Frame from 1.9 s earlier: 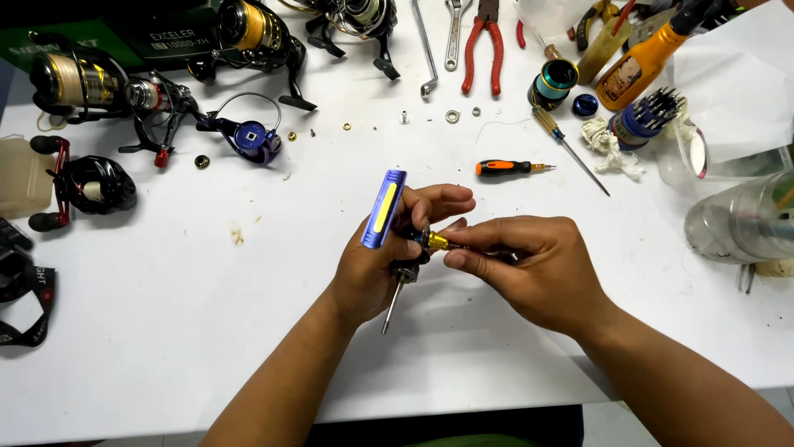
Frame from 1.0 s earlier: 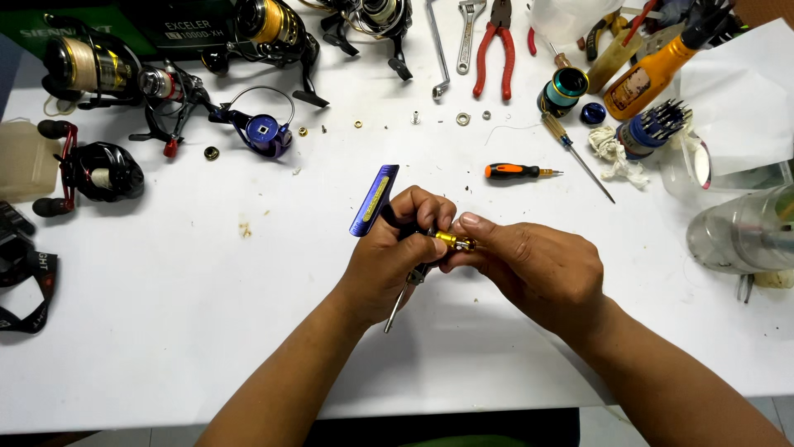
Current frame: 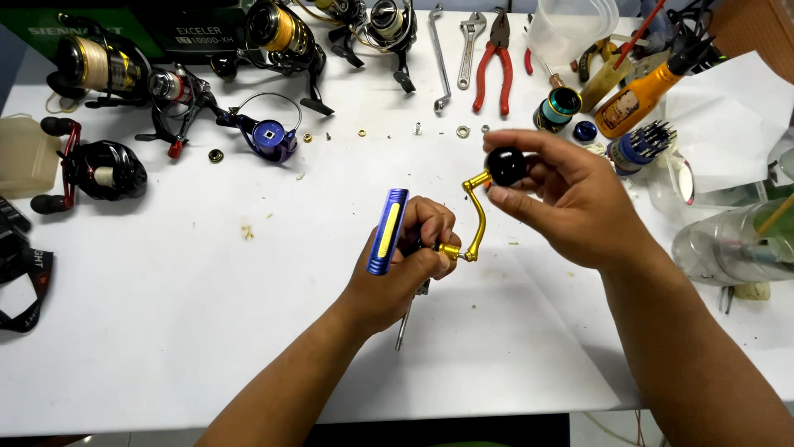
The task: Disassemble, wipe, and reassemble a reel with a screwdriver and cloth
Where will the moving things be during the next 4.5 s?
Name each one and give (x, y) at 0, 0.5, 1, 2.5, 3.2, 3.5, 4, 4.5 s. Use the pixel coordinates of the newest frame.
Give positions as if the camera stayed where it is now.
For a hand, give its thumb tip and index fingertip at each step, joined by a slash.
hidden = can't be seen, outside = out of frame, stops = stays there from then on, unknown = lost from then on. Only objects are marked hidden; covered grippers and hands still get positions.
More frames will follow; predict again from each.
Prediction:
blue fishing reel body: (412, 248) (385, 231) (384, 232) (371, 232) (381, 245) (383, 256) (400, 262) (403, 259)
gold crank handle with black knob: (479, 214) (428, 255) (447, 235) (428, 229) (434, 188) (419, 206) (435, 214) (471, 211)
left hand: (438, 262)/(424, 248) (412, 231)/(393, 221) (420, 242)/(395, 223) (396, 240)/(372, 216) (411, 253)/(394, 247) (401, 256)/(396, 256) (426, 262)/(410, 262) (430, 265)/(413, 258)
right hand: (493, 197)/(489, 141) (443, 324)/(434, 315) (462, 266)/(473, 261) (444, 257)/(449, 239) (448, 203)/(481, 76) (436, 234)/(419, 208) (444, 241)/(436, 227) (450, 251)/(456, 232)

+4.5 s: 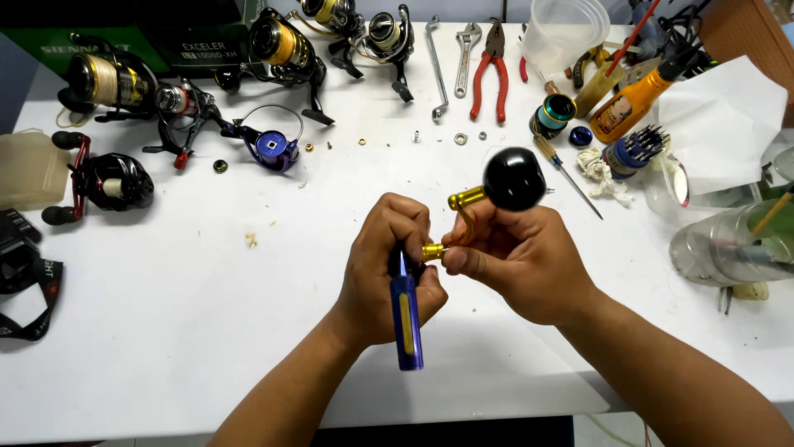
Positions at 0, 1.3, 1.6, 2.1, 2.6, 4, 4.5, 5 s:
blue fishing reel body: (401, 263) (387, 235) (394, 243) (410, 256) (405, 251) (393, 242) (391, 263) (391, 271)
gold crank handle with black knob: (466, 216) (434, 243) (430, 215) (432, 203) (462, 215) (449, 259) (458, 285) (452, 296)
left hand: (427, 268)/(410, 262) (418, 237)/(399, 225) (427, 244)/(411, 230) (435, 254)/(423, 250) (428, 255)/(413, 245) (418, 251)/(400, 235) (385, 276)/(389, 242) (384, 290)/(394, 253)
right hand: (447, 255)/(452, 236) (439, 239)/(438, 225) (445, 233)/(435, 229) (446, 232)/(448, 208) (457, 244)/(494, 209) (458, 247)/(454, 226) (467, 264)/(459, 246) (464, 285)/(463, 260)

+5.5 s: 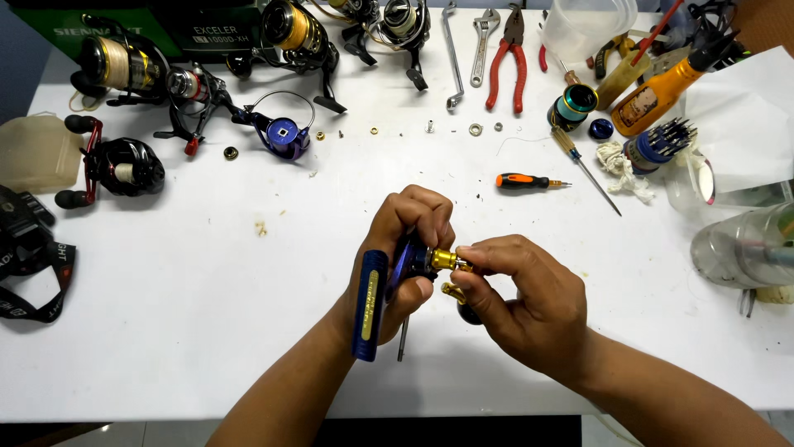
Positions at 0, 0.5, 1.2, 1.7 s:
blue fishing reel body: (406, 261) (420, 256) (407, 275) (415, 285)
gold crank handle with black knob: (455, 283) (463, 256) (470, 272) (469, 285)
left hand: (428, 280)/(429, 243) (446, 267)/(437, 241) (436, 278)/(424, 270) (445, 294)/(433, 286)
right hand: (461, 280)/(469, 254) (467, 256)/(466, 249) (479, 262)/(464, 308) (478, 275)/(482, 323)

